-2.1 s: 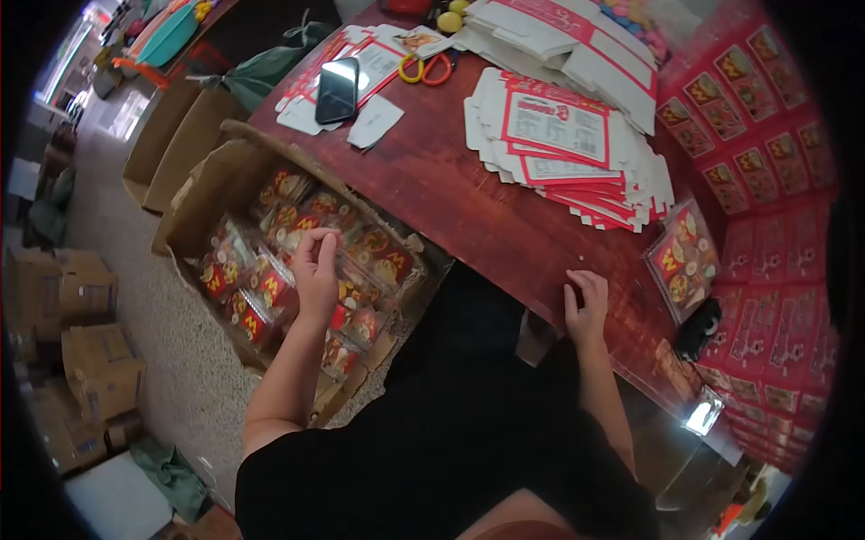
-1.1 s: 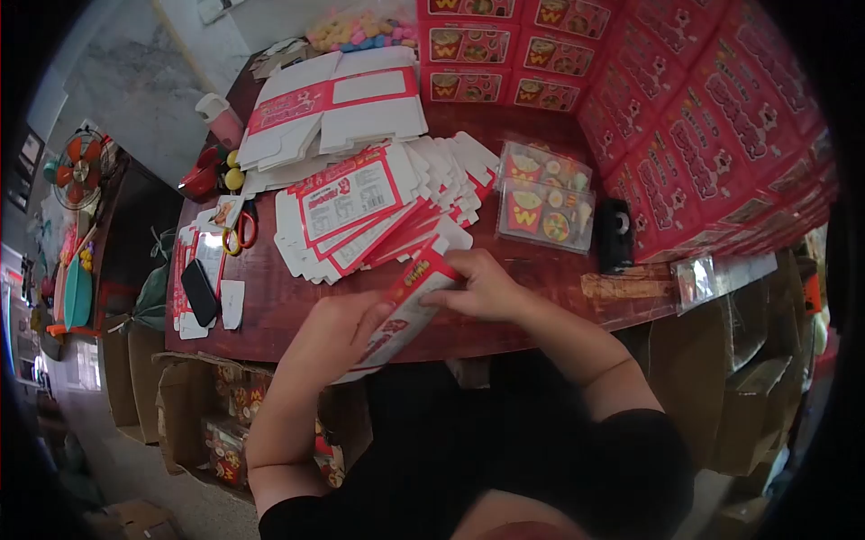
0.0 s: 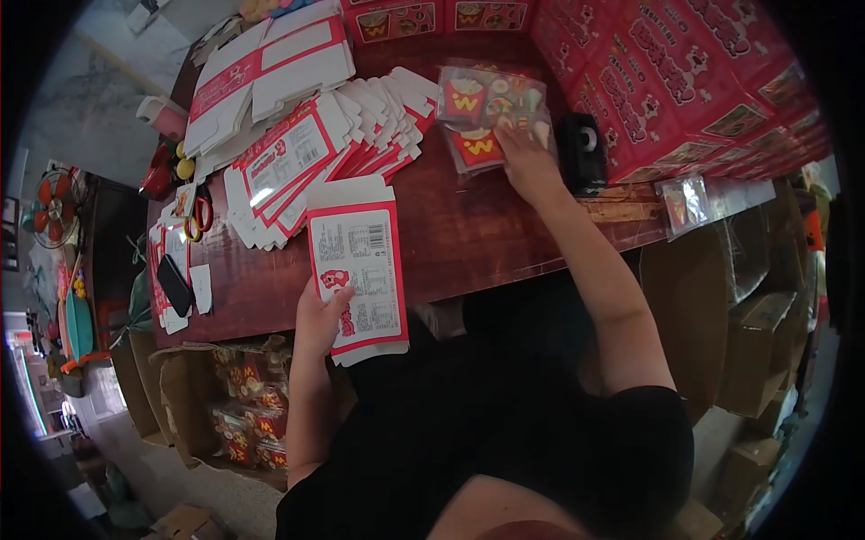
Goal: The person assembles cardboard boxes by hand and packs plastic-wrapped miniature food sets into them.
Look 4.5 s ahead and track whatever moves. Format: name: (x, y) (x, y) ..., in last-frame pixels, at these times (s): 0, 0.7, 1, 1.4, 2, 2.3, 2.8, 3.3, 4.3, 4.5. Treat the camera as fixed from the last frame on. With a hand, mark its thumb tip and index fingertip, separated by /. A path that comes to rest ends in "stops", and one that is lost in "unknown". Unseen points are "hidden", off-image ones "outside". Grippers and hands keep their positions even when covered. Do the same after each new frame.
red and white cardboard box: (358, 274) (425, 261) (414, 276) (416, 266) (433, 276) (437, 281) (437, 278) (394, 193) (434, 305) (436, 309)
plastic-wrapped miniature food set: (492, 100) (506, 137) (478, 169) (427, 196) hidden hidden hidden hidden hidden hidden
left hand: (351, 289)/(344, 270) (392, 273)/(384, 256) (385, 274)/(379, 261) (389, 271)/(385, 257) (388, 226)/(394, 224) (399, 229)/(384, 216) (409, 235)/(409, 223) (317, 216)/(315, 217) (380, 255)/(375, 251) (391, 251)/(379, 249)
right hand: (504, 164)/(500, 127) (502, 161)/(508, 138) (477, 194)/(478, 158) (450, 199)/(445, 179) (433, 217)/(425, 210) (442, 222)/(439, 210) (447, 193)/(440, 196) (450, 302)/(445, 234) (451, 238)/(452, 225) (445, 241)/(449, 238)

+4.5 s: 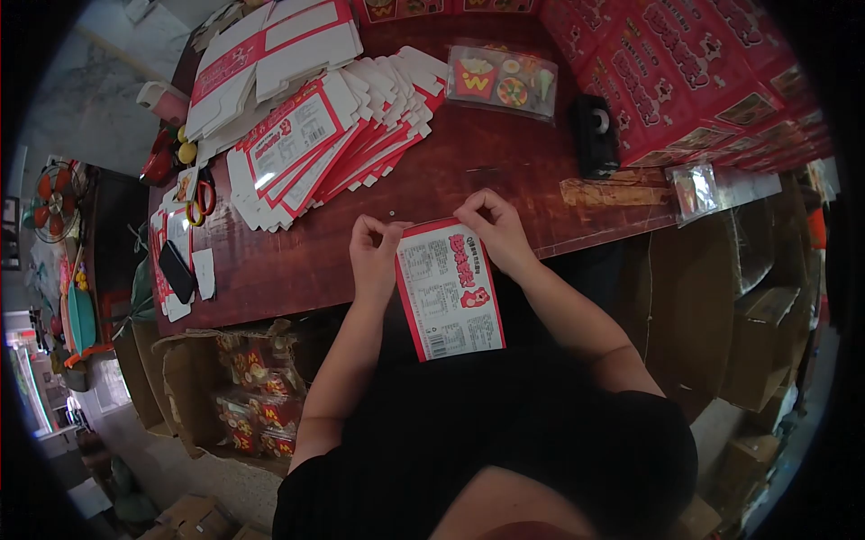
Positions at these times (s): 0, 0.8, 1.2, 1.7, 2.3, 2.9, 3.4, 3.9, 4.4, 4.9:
red and white cardboard box: (449, 290) (439, 279) (416, 264) (425, 264) (423, 281) (424, 250) (432, 188) (426, 181) (441, 181) (441, 183)
left hand: (402, 230)/(390, 227) (382, 222)/(391, 223) (350, 198)/(370, 206) (364, 196)/(381, 204) (442, 198)/(436, 206) (386, 180)/(386, 179) (357, 188)/(364, 177) (351, 192)/(362, 181) (360, 192)/(371, 181) (359, 197)/(374, 186)
right hand: (458, 220)/(462, 217) (575, 170)/(572, 153) (614, 157)/(609, 159) (617, 171)/(614, 170) (475, 233)/(447, 200) (584, 149)/(578, 140) (614, 160)/(612, 160) (621, 170)/(619, 172) (536, 196)/(535, 163) (535, 188)/(522, 171)

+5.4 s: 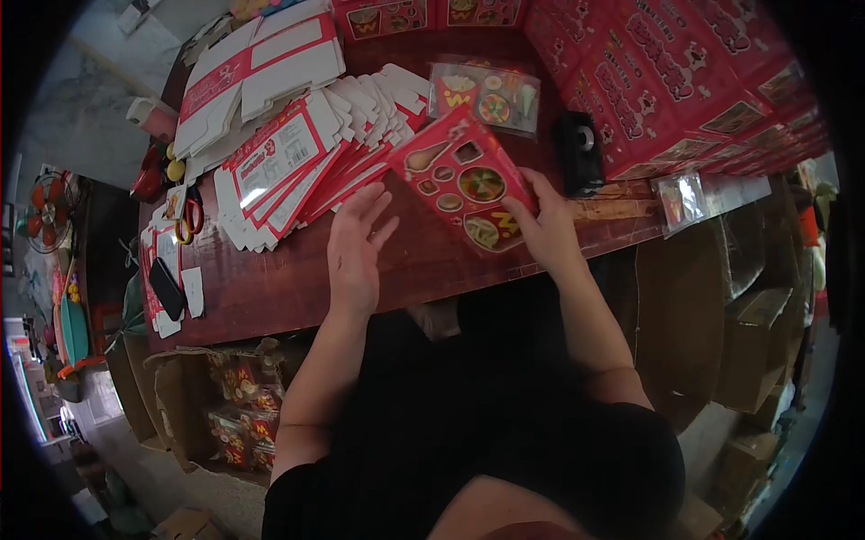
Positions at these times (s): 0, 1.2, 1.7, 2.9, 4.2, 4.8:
red and white cardboard box: (464, 180) (499, 84) stops
red and white cardboard box: (274, 158) (274, 158) (274, 158) (274, 158) (421, 318) (241, 294)
plastic-wrapped miniature food set: (485, 96) (475, 69) (378, 235) (353, 246) stops
left hand: (358, 214)/(366, 188) (362, 246)/(359, 236) (333, 252)/(311, 238) (273, 188)/(250, 152) (410, 303)/(420, 312) (238, 315)/(227, 300)
right hand: (506, 200)/(519, 171) (492, 79)/(498, 42) (429, 186)/(416, 142) (430, 117)/(433, 84) (447, 321)/(445, 306) (396, 218)/(400, 201)

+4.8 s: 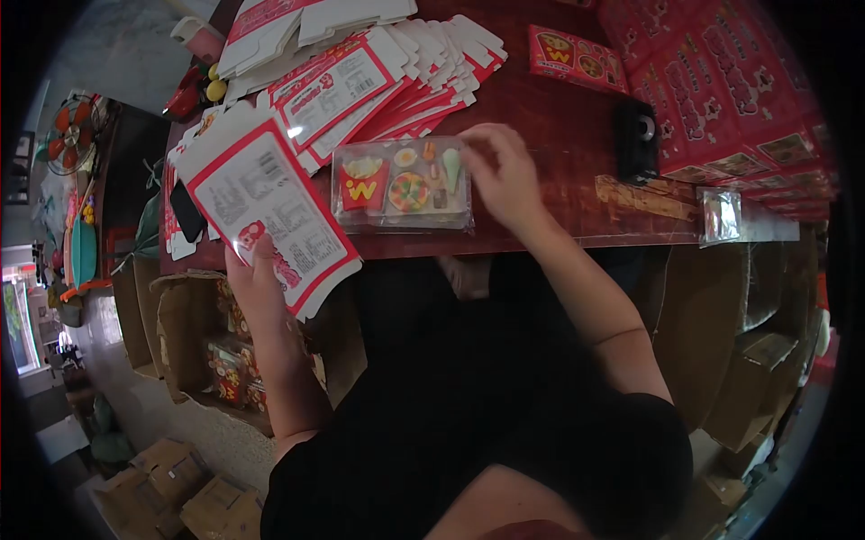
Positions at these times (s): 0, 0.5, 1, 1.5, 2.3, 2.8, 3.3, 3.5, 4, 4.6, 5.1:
red and white cardboard box: (270, 216) (351, 206) (401, 238) (416, 244) (439, 262) (441, 264) (424, 255) (395, 143) (452, 236) (452, 263) (459, 268)
plastic-wrapped miniature food set: (401, 182) (429, 119) (545, 83) (480, 119) hidden hidden hidden hidden hidden hidden hidden
left hand: (267, 234)/(256, 218) (336, 211)/(343, 195) (399, 239)/(393, 197) (413, 237)/(408, 201) (401, 176)/(393, 167) (426, 164)/(424, 163) (408, 167)/(401, 158) (292, 141)/(302, 145) (458, 212)/(448, 187) (426, 191)/(418, 188) (443, 197)/(438, 184)
right hand: (461, 156)/(467, 140) (461, 133)/(451, 121) (539, 119)/(544, 93) (504, 137)/(497, 122) (486, 163)/(482, 147) (493, 151)/(481, 148) (525, 150)/(505, 130) (495, 214)/(499, 157) (513, 203)/(504, 162) (506, 182)/(498, 177) (492, 187)/(496, 183)

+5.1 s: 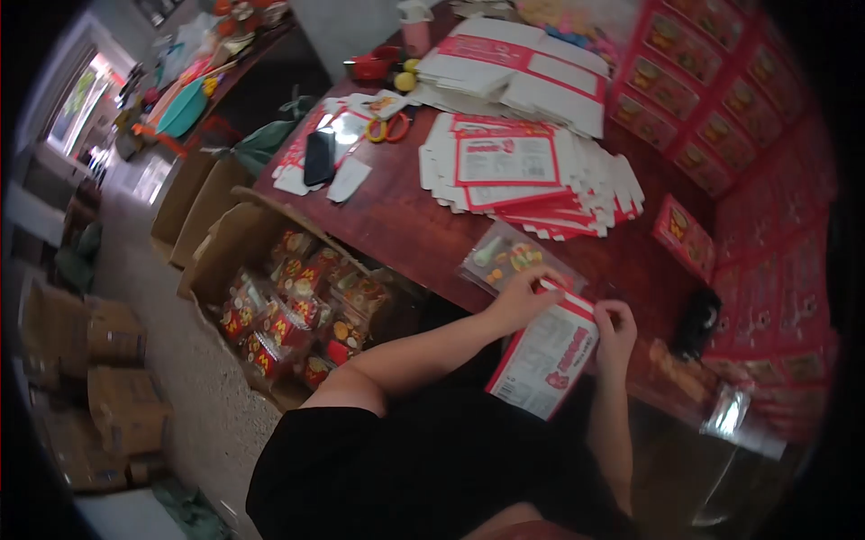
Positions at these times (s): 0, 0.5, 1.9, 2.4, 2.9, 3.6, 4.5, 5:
red and white cardboard box: (545, 355) (555, 358) (561, 324) (571, 329) (558, 340) (594, 289) (601, 277) (598, 279)
left hand: (560, 296)/(561, 285) (553, 287)/(560, 290) (549, 242)/(551, 254) (588, 256)/(581, 262) (612, 289)/(600, 291) (554, 242)/(552, 232) (553, 244)/(554, 236) (546, 244)/(551, 239)
right hand: (595, 309)/(599, 308) (594, 331)/(597, 314) (702, 352)/(704, 352) (667, 348)/(667, 347) (607, 321)/(618, 281) (701, 353)/(700, 352) (657, 345)/(659, 342) (644, 321)/(644, 302)

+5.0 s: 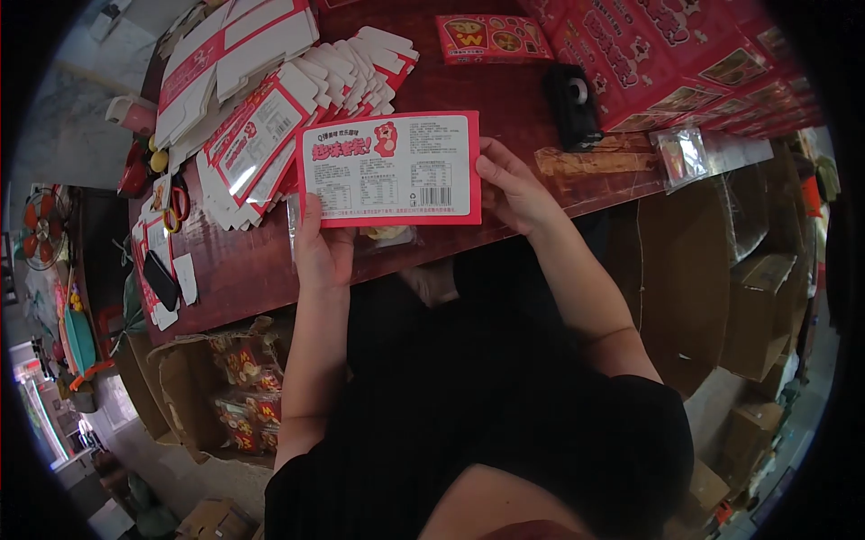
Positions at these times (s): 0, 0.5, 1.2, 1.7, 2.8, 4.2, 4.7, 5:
red and white cardboard box: (391, 170) (408, 114) (493, 27) stops
red and white cardboard box: (255, 135) (255, 135) (266, 133) (227, 138) (387, 247) (316, 274) (311, 271) (318, 264)
plastic-wrapped miniature food set: (372, 236) (372, 236) (372, 236) (372, 236) (372, 236) (436, 178) (439, 179) (432, 182)
left hand: (310, 195)/(320, 179) (337, 171)/(340, 146) (268, 157)/(237, 114) (207, 131)/(200, 124) (378, 299)/(351, 256) (303, 284)/(298, 259) (299, 281)/(291, 257) (305, 274)/(298, 251)
right hand: (476, 165)/(464, 143) (441, 159)/(419, 125) (498, 52)/(502, 45) (458, 145)/(458, 116) (395, 245)/(394, 235) (487, 135)/(481, 138) (498, 136)/(487, 137) (489, 137)/(482, 140)

